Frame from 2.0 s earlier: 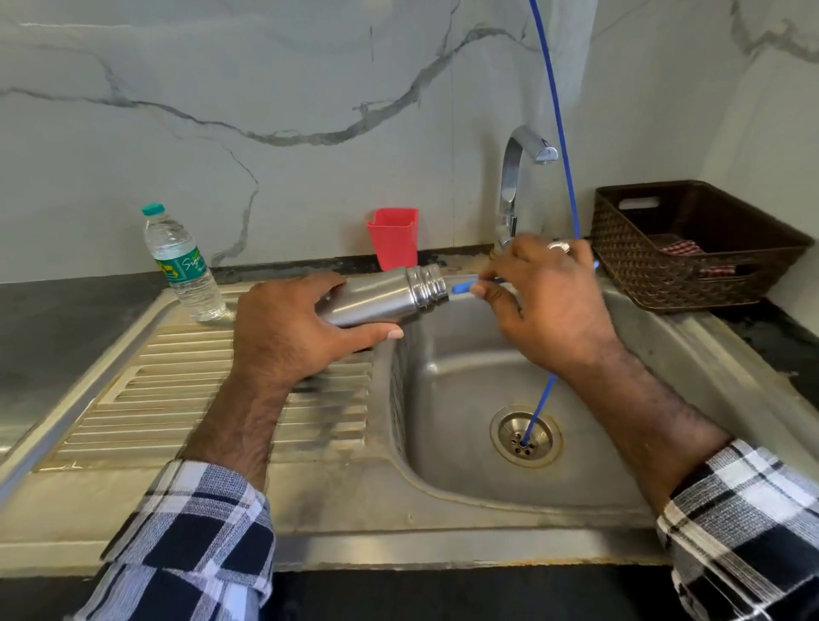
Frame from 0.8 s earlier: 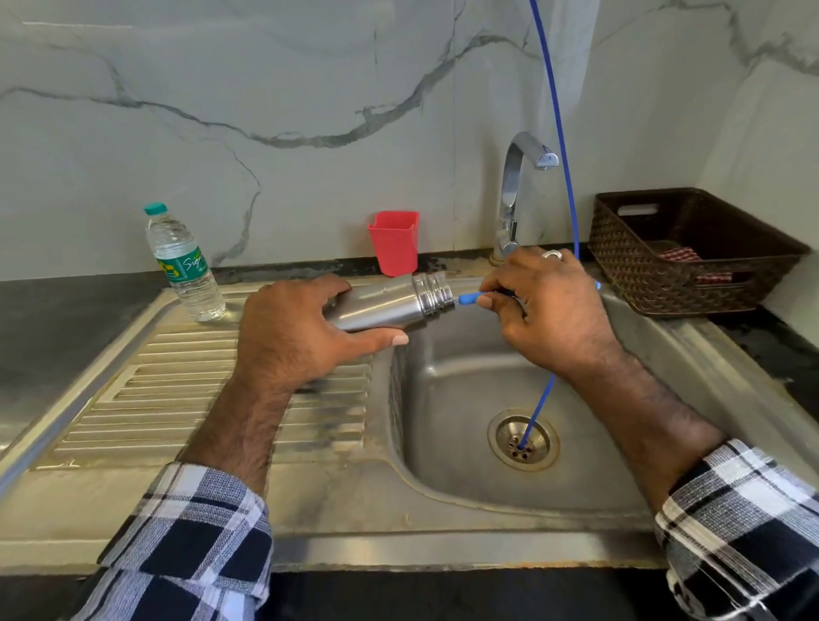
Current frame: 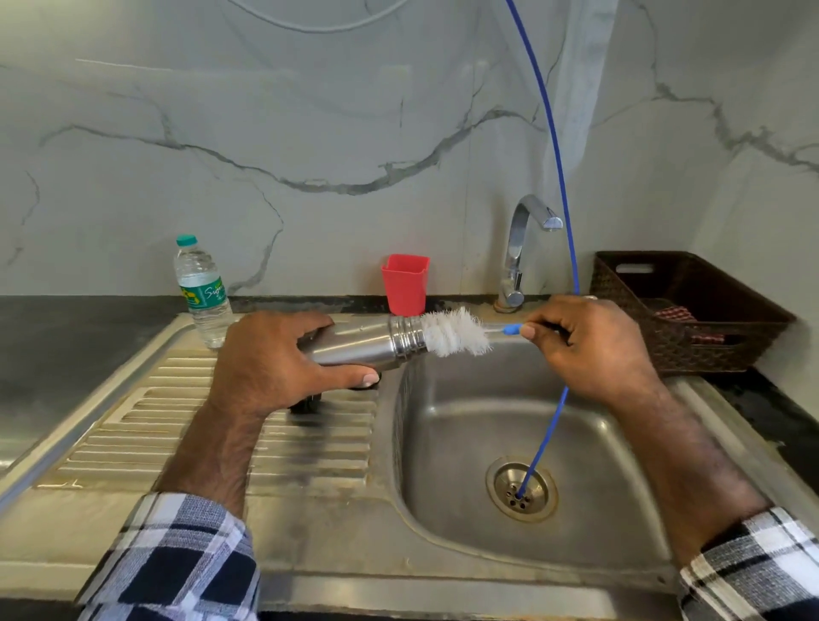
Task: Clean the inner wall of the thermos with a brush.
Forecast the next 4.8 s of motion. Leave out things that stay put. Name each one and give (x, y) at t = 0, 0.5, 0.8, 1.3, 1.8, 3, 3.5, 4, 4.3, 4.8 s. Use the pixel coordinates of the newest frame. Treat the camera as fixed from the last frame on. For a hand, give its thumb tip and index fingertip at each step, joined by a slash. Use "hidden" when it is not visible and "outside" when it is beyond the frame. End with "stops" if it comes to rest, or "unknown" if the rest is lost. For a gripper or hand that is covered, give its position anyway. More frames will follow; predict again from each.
stainless steel thermos: (333, 350) (307, 319) (284, 311) (273, 312) (266, 309) (308, 284) (305, 292) (309, 289) (311, 292) (366, 307)
blue and white bottle brush: (471, 333) (445, 239) (438, 195) (438, 177) (440, 154) (421, 229) (416, 183) (424, 169) (428, 185) (489, 250)
left hand: (375, 371)/(332, 332) (336, 334)/(311, 298) (318, 318)/(291, 307) (301, 319)/(276, 308) (293, 298)/(264, 306) (301, 276)/(332, 291) (295, 279)/(332, 297) (299, 277)/(334, 294) (301, 278)/(339, 294) (393, 330)/(375, 305)
right hand: (523, 324)/(524, 324) (478, 218)/(484, 208) (479, 170)/(482, 154) (479, 151)/(478, 136) (482, 134)/(489, 114) (449, 197)/(458, 197) (457, 141)/(468, 145) (466, 131)/(477, 137) (479, 158)/(485, 162) (524, 291)/(524, 272)

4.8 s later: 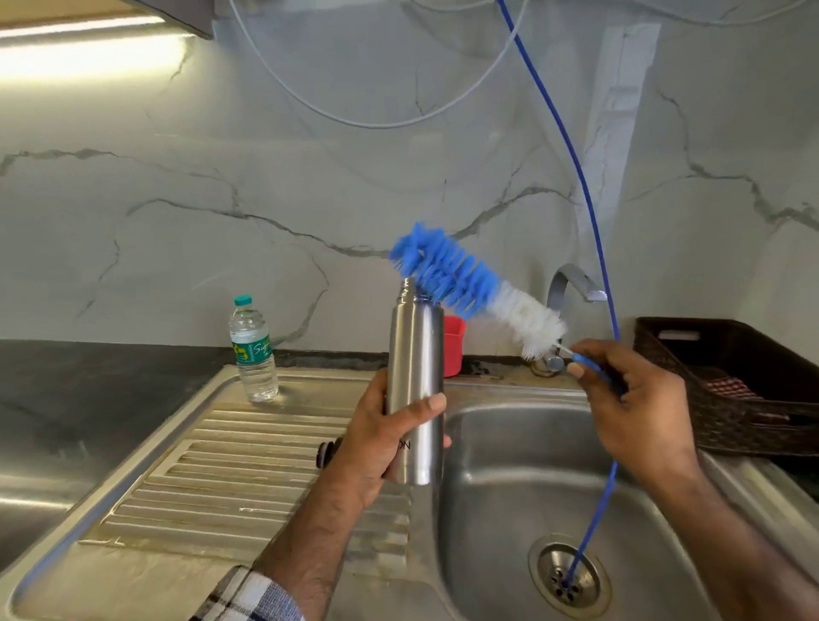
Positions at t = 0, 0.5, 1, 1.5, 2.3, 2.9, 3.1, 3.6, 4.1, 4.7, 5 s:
stainless steel thermos: (416, 378) (433, 388) (414, 379) (444, 393) (452, 385) (429, 383) (450, 393) (420, 365) (448, 381) (432, 370) (454, 397)
blue and white bottle brush: (537, 327) (536, 346) (558, 361) (538, 346) (512, 359) (552, 348) (536, 340) (541, 352) (529, 354) (554, 351) (548, 341)
left hand: (445, 403)/(423, 374) (463, 417)/(432, 371) (445, 415)/(415, 369) (469, 432)/(443, 379) (478, 425)/(453, 373) (455, 426)/(434, 368) (474, 440)/(450, 379) (444, 413)/(397, 343) (457, 426)/(414, 350) (448, 418)/(405, 349) (473, 444)/(454, 379)
right hand: (574, 368)/(573, 350) (579, 378)/(575, 358) (602, 387)/(593, 366) (574, 381)/(569, 359) (548, 395)/(541, 374) (591, 379)/(579, 366) (576, 375)/(565, 365) (585, 380)/(572, 373) (563, 385)/(556, 390) (596, 377)/(589, 369) (586, 373)/(581, 361)

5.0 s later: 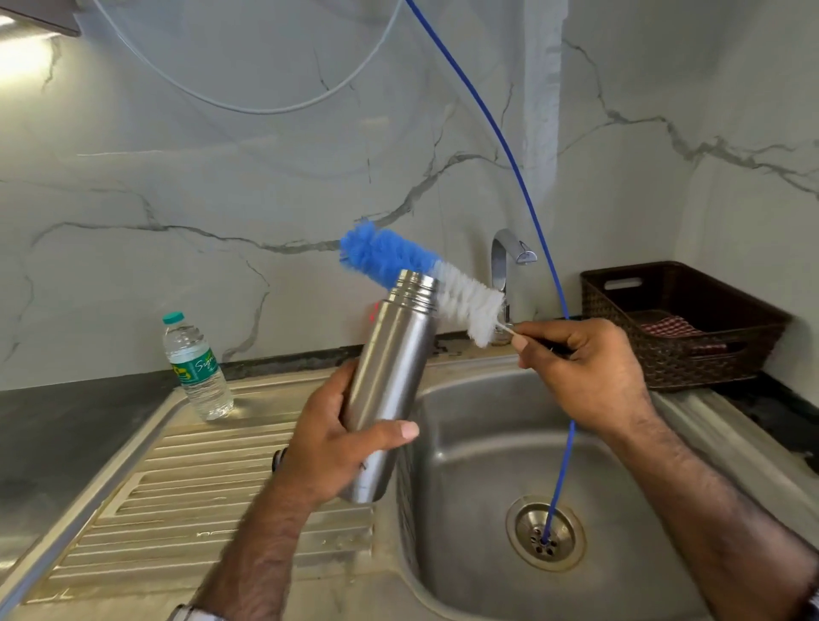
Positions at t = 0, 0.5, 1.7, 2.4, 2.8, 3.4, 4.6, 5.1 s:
stainless steel thermos: (388, 384) (376, 417) (378, 383) (387, 386) (375, 387) (387, 386) (375, 377) (355, 370)
blue and white bottle brush: (477, 310) (491, 317) (450, 306) (449, 305) (470, 312) (465, 316) (491, 304) (467, 320)
left hand: (410, 429)/(388, 365) (374, 456)/(435, 429) (410, 421)/(376, 364) (413, 413)/(393, 368) (397, 410)/(392, 374) (410, 415)/(401, 375) (400, 413)/(383, 366) (363, 411)/(322, 340)
right hand: (518, 335)/(511, 324) (531, 343)/(526, 325) (497, 341)/(488, 321) (487, 348)/(479, 326) (496, 350)/(486, 329) (483, 355)/(473, 340) (521, 342)/(508, 337) (522, 353)/(505, 338)

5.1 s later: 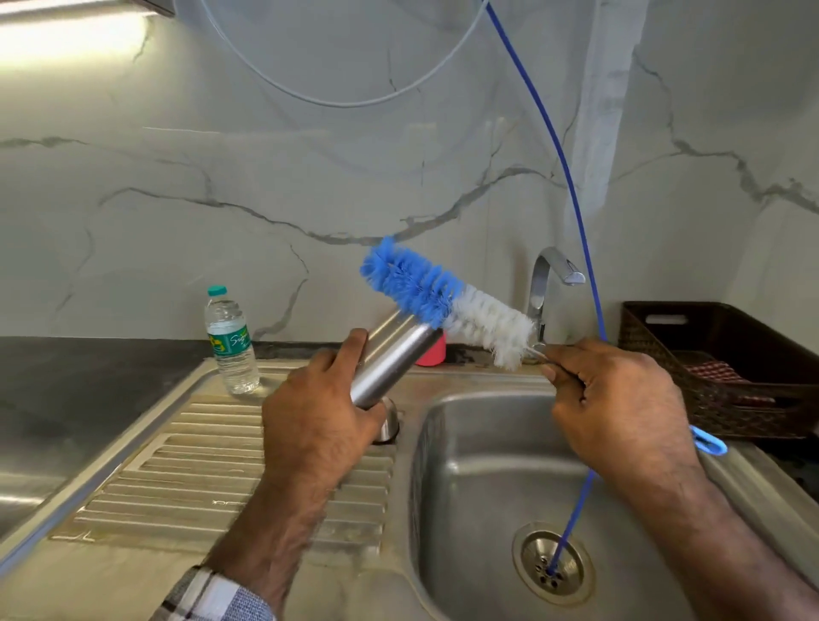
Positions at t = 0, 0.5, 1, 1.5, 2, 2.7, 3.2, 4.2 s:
stainless steel thermos: (384, 365) (428, 396) (403, 360) (381, 356) (351, 335) (373, 338) (370, 341) (365, 366)
blue and white bottle brush: (504, 332) (523, 340) (473, 343) (429, 355) (421, 386) (413, 317) (406, 318) (377, 328)
left hand: (386, 407)/(357, 330) (409, 440)/(412, 347) (416, 375)/(413, 359) (358, 336)/(400, 337) (336, 321)/(380, 326) (345, 329)/(381, 333) (337, 340)/(381, 333) (328, 339)/(393, 336)
right hand: (557, 373)/(542, 355) (562, 374)/(547, 375) (485, 396)/(488, 425) (452, 400)/(467, 425) (447, 439)/(462, 456) (431, 362)/(449, 400) (429, 364)/(447, 398) (405, 388)/(414, 401)

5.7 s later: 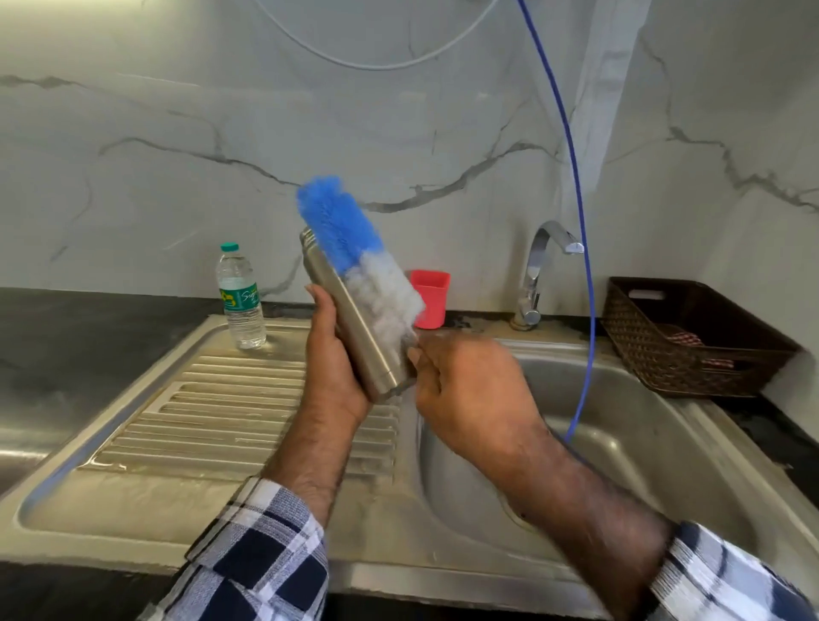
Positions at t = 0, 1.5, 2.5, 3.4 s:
stainless steel thermos: (354, 323) (356, 327) (350, 336) (364, 347)
blue and white bottle brush: (393, 305) (399, 317) (377, 312) (386, 311)
left hand: (321, 287)/(379, 285) (319, 286)/(368, 283) (307, 284)/(364, 279) (321, 284)/(374, 287)
right hand: (421, 359)/(432, 369) (429, 366)/(446, 381) (408, 361)/(424, 377) (413, 359)/(430, 376)

